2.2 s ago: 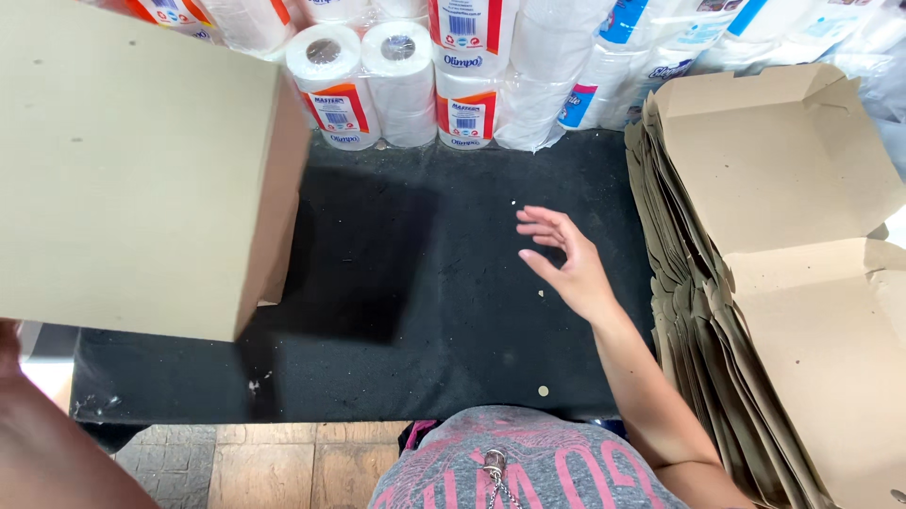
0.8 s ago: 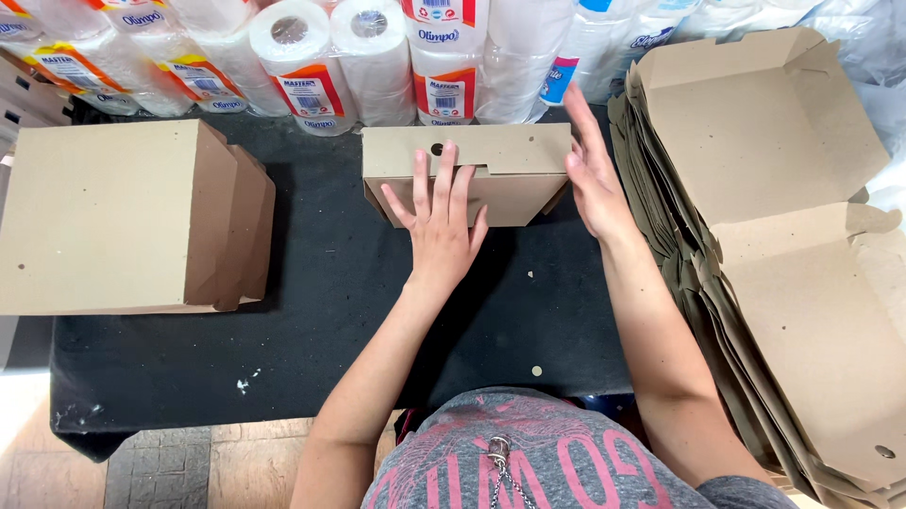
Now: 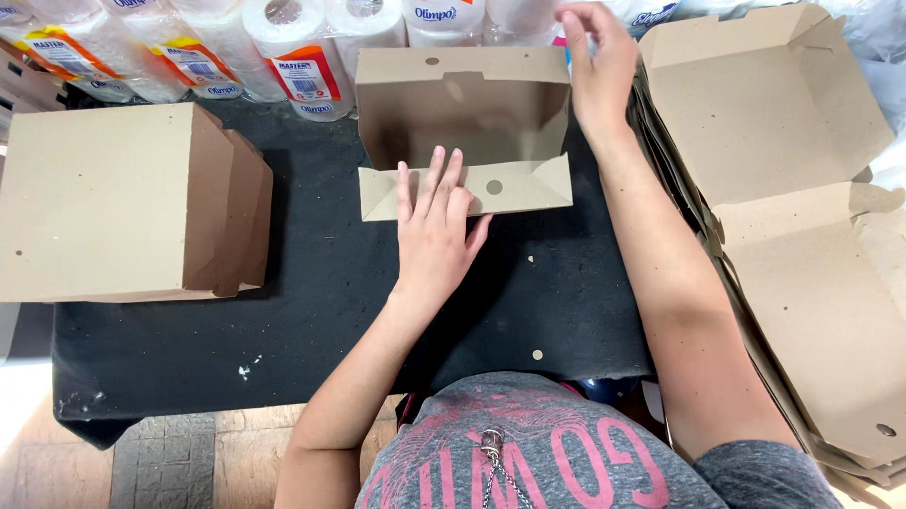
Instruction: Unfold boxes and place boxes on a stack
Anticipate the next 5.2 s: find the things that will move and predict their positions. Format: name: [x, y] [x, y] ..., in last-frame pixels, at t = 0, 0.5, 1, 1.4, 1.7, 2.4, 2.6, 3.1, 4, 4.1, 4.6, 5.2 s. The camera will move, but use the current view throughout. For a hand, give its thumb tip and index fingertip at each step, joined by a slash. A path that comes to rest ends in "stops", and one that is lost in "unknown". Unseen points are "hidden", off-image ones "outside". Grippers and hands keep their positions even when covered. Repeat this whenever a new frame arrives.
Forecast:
brown cardboard box: [464, 134] [466, 146] [464, 148] [464, 146] [464, 148] [457, 147] [459, 144] [456, 140] [530, 166] [550, 162] [520, 171] [519, 164]
left hand: [483, 207]/[467, 209] [486, 230]/[499, 181] [487, 243]/[517, 196] [486, 236]/[515, 184] [489, 239]/[514, 188] [392, 207]/[401, 214] [391, 201]/[408, 212] [372, 183]/[387, 161] [406, 260]/[402, 248] [450, 242]/[437, 201] [456, 245]/[442, 245] [450, 232]/[436, 232]
right hand: [570, 16]/[553, 21] [541, 183]/[545, 175] [529, 192]/[523, 159] [581, 226]/[594, 184] [541, 236]/[593, 201] [543, 236]/[585, 202] [546, 236]/[584, 204] [547, 236]/[585, 200] [624, 144]/[668, 146] [650, 190]/[695, 193] [585, 222]/[620, 201] [513, 247]/[509, 238]

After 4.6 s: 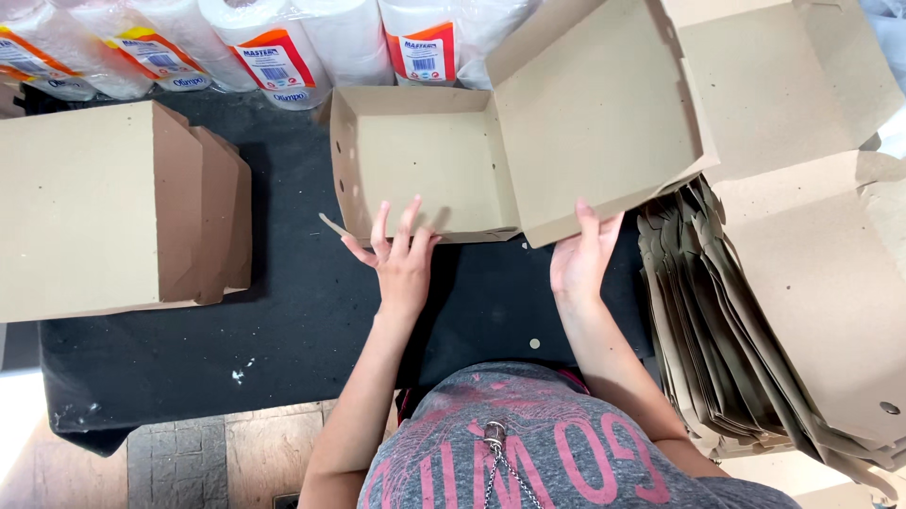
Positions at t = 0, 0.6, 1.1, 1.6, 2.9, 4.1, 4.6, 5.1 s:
brown cardboard box: [507, 153] [506, 145] [501, 141] [418, 162] [399, 175] stops
left hand: [443, 234]/[429, 235] [436, 221]/[421, 222] [430, 215]/[415, 216] [337, 242]/[316, 242] [499, 284]/[493, 241] [492, 282]/[492, 240] stops
right hand: [577, 205]/[613, 180] [503, 232]/[499, 222] [504, 222]/[499, 221] [512, 231]/[524, 203] [544, 227]/[550, 221] [557, 212]/[567, 212] [549, 224]/[550, 226] [588, 209]/[587, 203]

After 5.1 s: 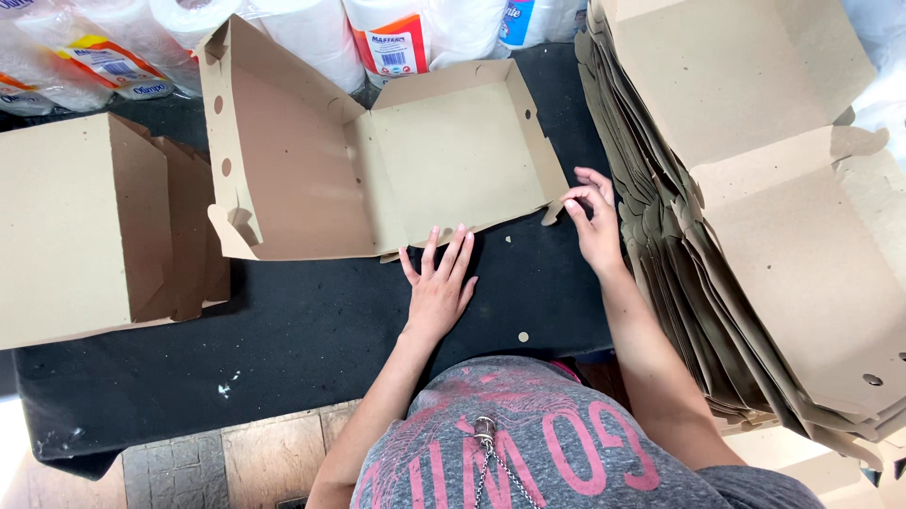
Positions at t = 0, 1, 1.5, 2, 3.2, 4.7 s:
brown cardboard box: [371, 173] [402, 166] hidden hidden [370, 162] [418, 180]
left hand: [474, 277]/[473, 236] [437, 72]/[437, 44] unknown
right hand: [568, 198]/[567, 191] [615, 190]/[620, 154] [660, 175]/[670, 140] [565, 190]/[553, 173] [496, 228]/[497, 228] [377, 263]/[363, 275]

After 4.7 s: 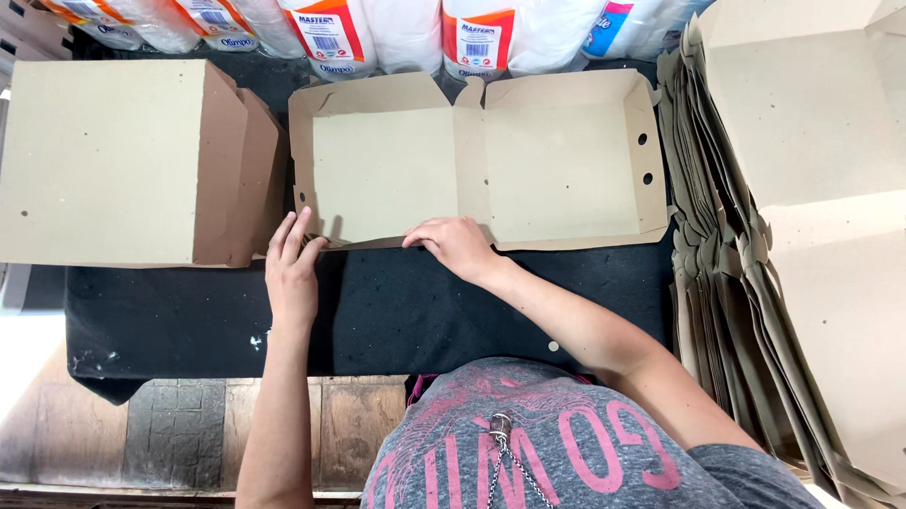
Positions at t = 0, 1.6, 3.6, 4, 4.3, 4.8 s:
brown cardboard box: [474, 167] [451, 209] outside [868, 230] stops
brown cardboard box: [116, 163] [116, 163] [116, 163] [116, 163] [116, 163] [136, 177]
left hand: [320, 244]/[320, 244] [268, 275]/[242, 214] [500, 211]/[515, 196] [294, 239]/[281, 229] [176, 252]/[128, 286] [193, 245]/[105, 290]
right hand: [423, 239]/[408, 249] [581, 175]/[603, 137] outside unknown

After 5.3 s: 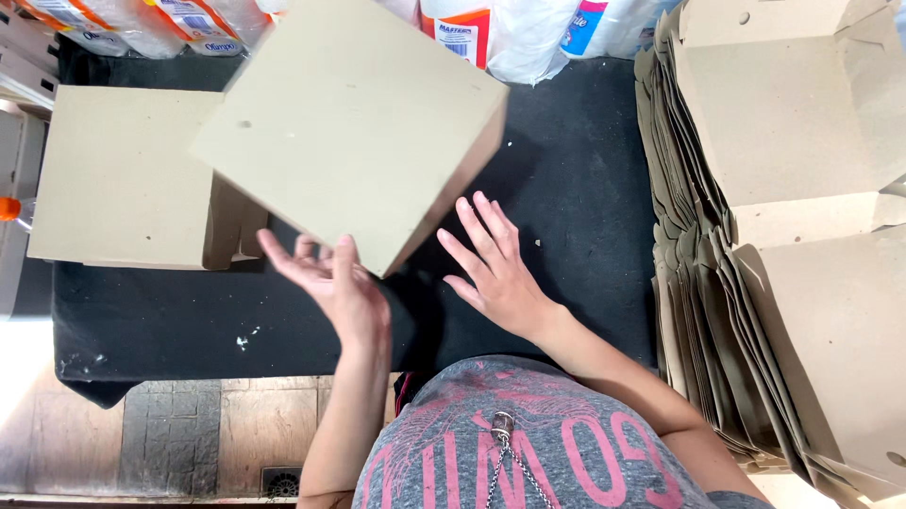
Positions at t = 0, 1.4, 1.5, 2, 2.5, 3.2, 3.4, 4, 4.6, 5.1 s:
brown cardboard box: [354, 130] [464, 132] [463, 129] [463, 110] [459, 118] [457, 137] stops
left hand: [344, 244]/[259, 247] [473, 185]/[464, 150] [472, 187]/[464, 155] [469, 204]/[461, 181] [482, 217]/[459, 188] [483, 240]/[482, 189] [484, 239]/[483, 189] [483, 240]/[482, 190] [427, 216]/[422, 183] [378, 218]/[381, 226]
right hand: [450, 272]/[437, 231] [580, 156]/[554, 106] [583, 148]/[553, 102] [589, 96]/[596, 26] [554, 192]/[552, 157] [537, 190]/[538, 201] [548, 186]/[546, 201] [574, 183]/[569, 196] [545, 239]/[586, 213] [544, 236]/[582, 211]

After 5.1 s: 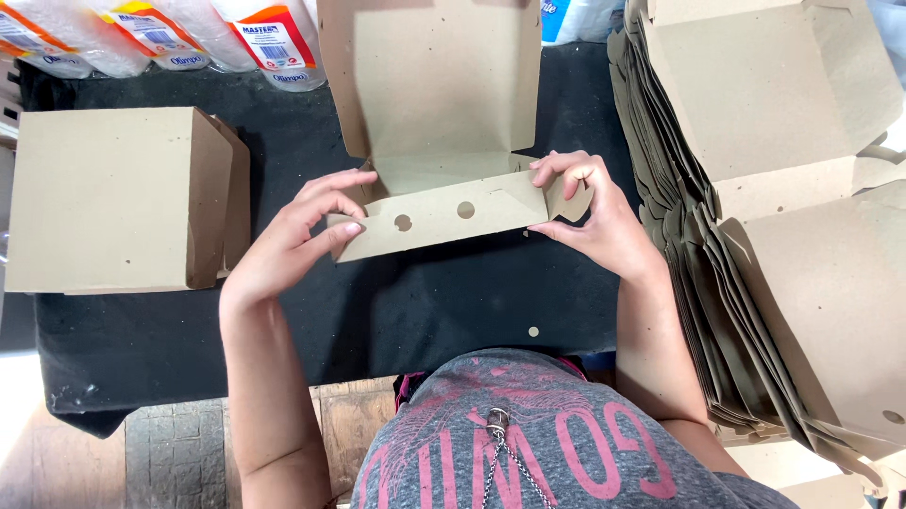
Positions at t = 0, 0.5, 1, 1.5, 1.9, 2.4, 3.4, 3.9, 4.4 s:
brown cardboard box: [439, 139] [441, 134] [443, 140] [440, 164] [536, 131] [532, 130] [496, 131] [495, 132] [459, 131]
left hand: [361, 222]/[364, 230] [319, 201]/[331, 211] [388, 245]/[384, 231] [391, 286]/[381, 289] [411, 266]/[407, 248] [454, 260]/[451, 249] [400, 216]/[388, 213] [400, 216]/[389, 212] [353, 215]/[339, 211]
right hand: [530, 227]/[565, 199] [531, 230]/[564, 205] [557, 235]/[546, 172] [529, 120]/[535, 86] [619, 156]/[685, 133] [590, 186]/[653, 171] [494, 233]/[487, 220] [487, 217]/[483, 217] [504, 221]/[496, 204]

